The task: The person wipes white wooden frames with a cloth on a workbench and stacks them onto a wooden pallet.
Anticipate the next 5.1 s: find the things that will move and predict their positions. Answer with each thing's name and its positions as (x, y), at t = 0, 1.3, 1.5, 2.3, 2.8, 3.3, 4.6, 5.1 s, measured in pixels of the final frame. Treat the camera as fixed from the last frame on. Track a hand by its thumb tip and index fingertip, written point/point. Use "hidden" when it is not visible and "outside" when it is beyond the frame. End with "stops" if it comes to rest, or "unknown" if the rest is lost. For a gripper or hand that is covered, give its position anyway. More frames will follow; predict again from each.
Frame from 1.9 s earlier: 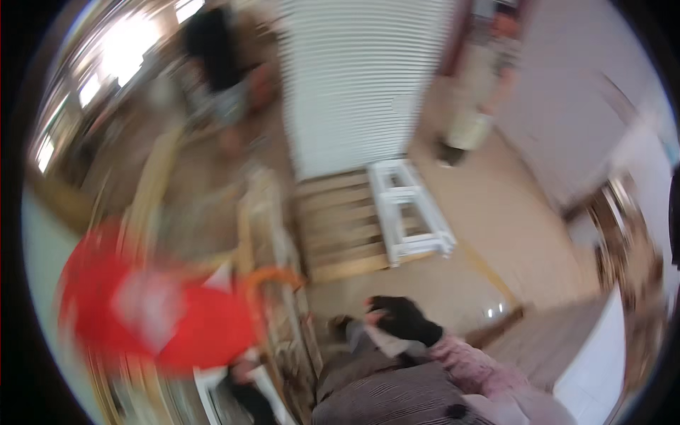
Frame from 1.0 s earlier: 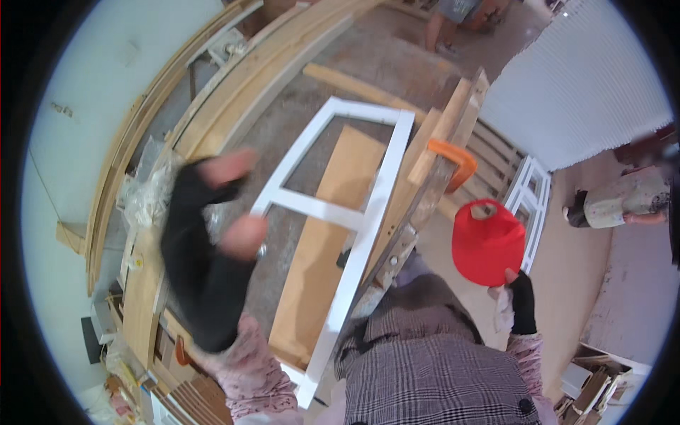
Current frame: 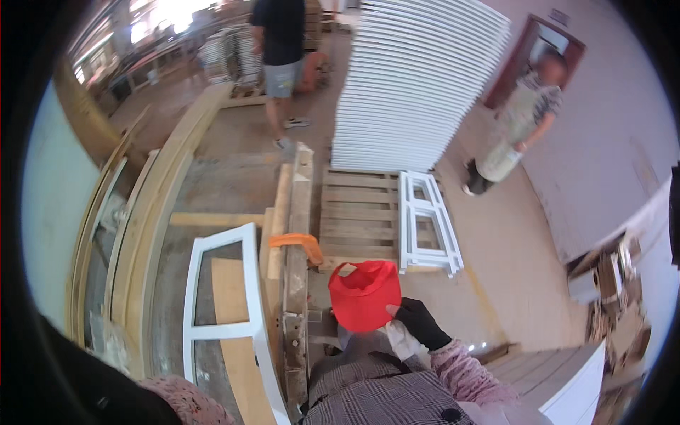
red baseball cap: (364, 295) (367, 296) (349, 302) (315, 308) (313, 306) (278, 334) outside hidden
white wiping cloth: (403, 340) (405, 341) (408, 349) (387, 344) hidden hidden hidden hidden
left hand: (234, 346)/(203, 245) (277, 364)/(262, 342) (307, 369)/(295, 347) (318, 364)/(315, 347) (333, 365)/(326, 350) (277, 377)/(267, 364) outside outside
right hand: (390, 308)/(387, 317) (387, 310)/(386, 316) (386, 322)/(381, 322) (356, 330)/(357, 329) (346, 327)/(356, 337) (335, 326)/(329, 323) (273, 386)/(267, 391) (281, 413)/(275, 411)

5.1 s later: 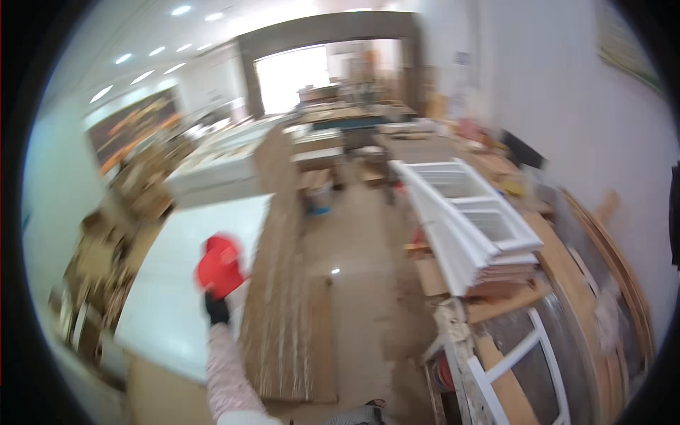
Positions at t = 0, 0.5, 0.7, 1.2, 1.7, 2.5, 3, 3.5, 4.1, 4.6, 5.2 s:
red baseball cap: (220, 266) hidden hidden hidden hidden hidden hidden hidden hidden hidden (356, 307)
white wiping cloth: hidden outside outside outside outside hidden hidden hidden hidden (558, 421) (560, 359)
white wooden frame: (521, 382) (521, 382) (521, 382) (535, 416) (524, 420) outside outside (527, 418) (521, 417) (522, 418) (524, 386)
left hand: (234, 278)/(241, 272) (484, 324)/(493, 310) (476, 355)/(494, 341) outside/(509, 422) outside outside outside/(499, 424) outside outside/(498, 422) outside/(504, 420) outside/(499, 424)
right hand: (483, 391)/(486, 387) outside outside outside outside unknown

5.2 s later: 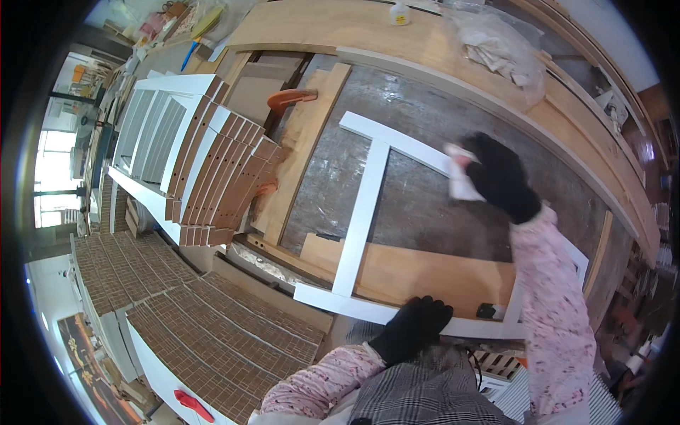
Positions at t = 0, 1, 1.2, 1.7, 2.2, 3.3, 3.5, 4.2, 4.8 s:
white wiping cloth: (462, 175) (346, 292) (366, 315) (359, 307) (538, 325) (520, 336) (504, 372) (480, 401) hidden
white wooden frame: (436, 234) (441, 229) (440, 236) (450, 236) (496, 289) (538, 332) (573, 373) hidden outside
left hand: (441, 336)/(442, 315) (448, 320)/(452, 304) (437, 323)/(440, 303) (462, 306)/(452, 284) (435, 330)/(445, 307) (433, 332)/(439, 308) (421, 325)/(431, 298) unknown
right hand: (465, 161)/(466, 146) (358, 269)/(355, 259) (352, 300)/(353, 296) (354, 294)/(356, 288) (538, 313)/(545, 309) (532, 327)/(536, 328) (513, 364)/(520, 365) (508, 397)/(514, 377) (410, 419)/outside

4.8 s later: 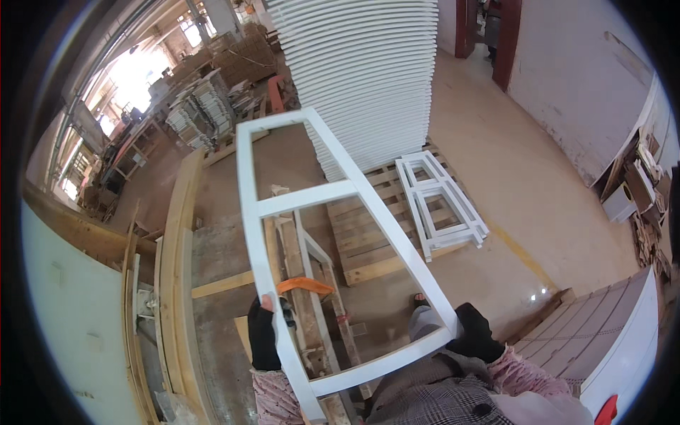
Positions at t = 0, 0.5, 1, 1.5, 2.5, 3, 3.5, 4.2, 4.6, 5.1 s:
white wiping cloth: hidden hidden hidden hidden hidden hidden outside (241, 283) (238, 285) (237, 292)
white wooden frame: (335, 250) (438, 190) (444, 182) (440, 192) (427, 206) stops
left hand: (263, 298)/(278, 299) (419, 292)/(405, 288) (436, 246)/(426, 237) (438, 255)/(425, 249) (405, 368)/(398, 373) unknown
right hand: (445, 346)/(455, 317) (500, 273)/(505, 257) (488, 227)/(490, 217) (484, 235)/(487, 228) (443, 268)/(432, 263) (354, 362)/(339, 363) outside (234, 295)/(234, 285) (231, 296)/(227, 285) (228, 300)/(226, 291)

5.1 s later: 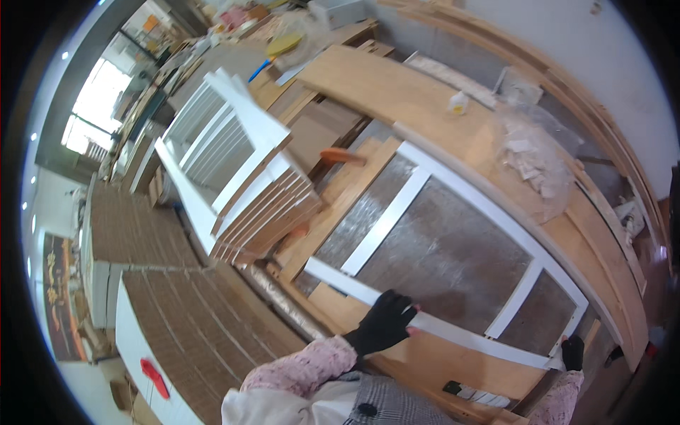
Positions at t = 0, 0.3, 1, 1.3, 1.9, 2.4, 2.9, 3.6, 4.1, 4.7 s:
white wiping cloth: (558, 356) (558, 356) (557, 365) (553, 359) (556, 375) (547, 368) (576, 314) (528, 272) (538, 267) (538, 272)
white wooden frame: (452, 255) (446, 256) (449, 260) (474, 279) (486, 283) (489, 285) (483, 279) (477, 282) (474, 278) (471, 278)
right hand: (564, 339)/(569, 343) (567, 337)/(571, 343) (566, 343)/(568, 343) (559, 339)/(563, 342) (564, 367)/(568, 368) (553, 360)/(557, 360) (578, 312)/(582, 314) (537, 269)/(548, 261) (537, 266)/(544, 261) (537, 271)/(540, 268)

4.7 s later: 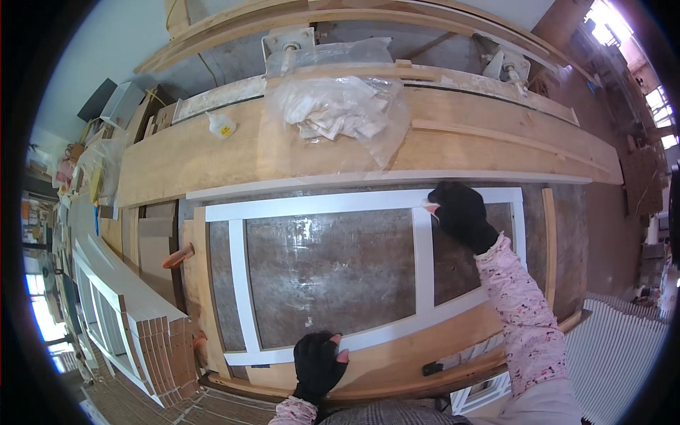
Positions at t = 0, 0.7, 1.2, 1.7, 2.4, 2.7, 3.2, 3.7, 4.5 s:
white wiping cloth: (431, 208) (439, 203) (423, 203) (243, 216) (255, 222) (266, 284) (262, 345) (260, 345) (419, 316)
white wooden frame: (361, 271) (366, 268) (345, 258) (317, 259) (312, 261) (303, 275) (316, 269) (319, 268) (362, 277)
left hand: (346, 353)/(337, 338) (346, 351)/(337, 336) (352, 348)/(344, 333) (358, 350)/(350, 337) (360, 350)/(352, 336) (357, 349)/(347, 334) (367, 339)/(356, 324) (365, 338)/(353, 326) (350, 345)/(341, 333)
right hand: (429, 209)/(430, 203) (436, 204)/(438, 196) (422, 208)/(423, 198) (243, 216)/(245, 212) (248, 212)/(249, 210) (258, 275)/(252, 266) (263, 345)/(262, 344) (261, 344)/(262, 341) (426, 309)/(429, 303)

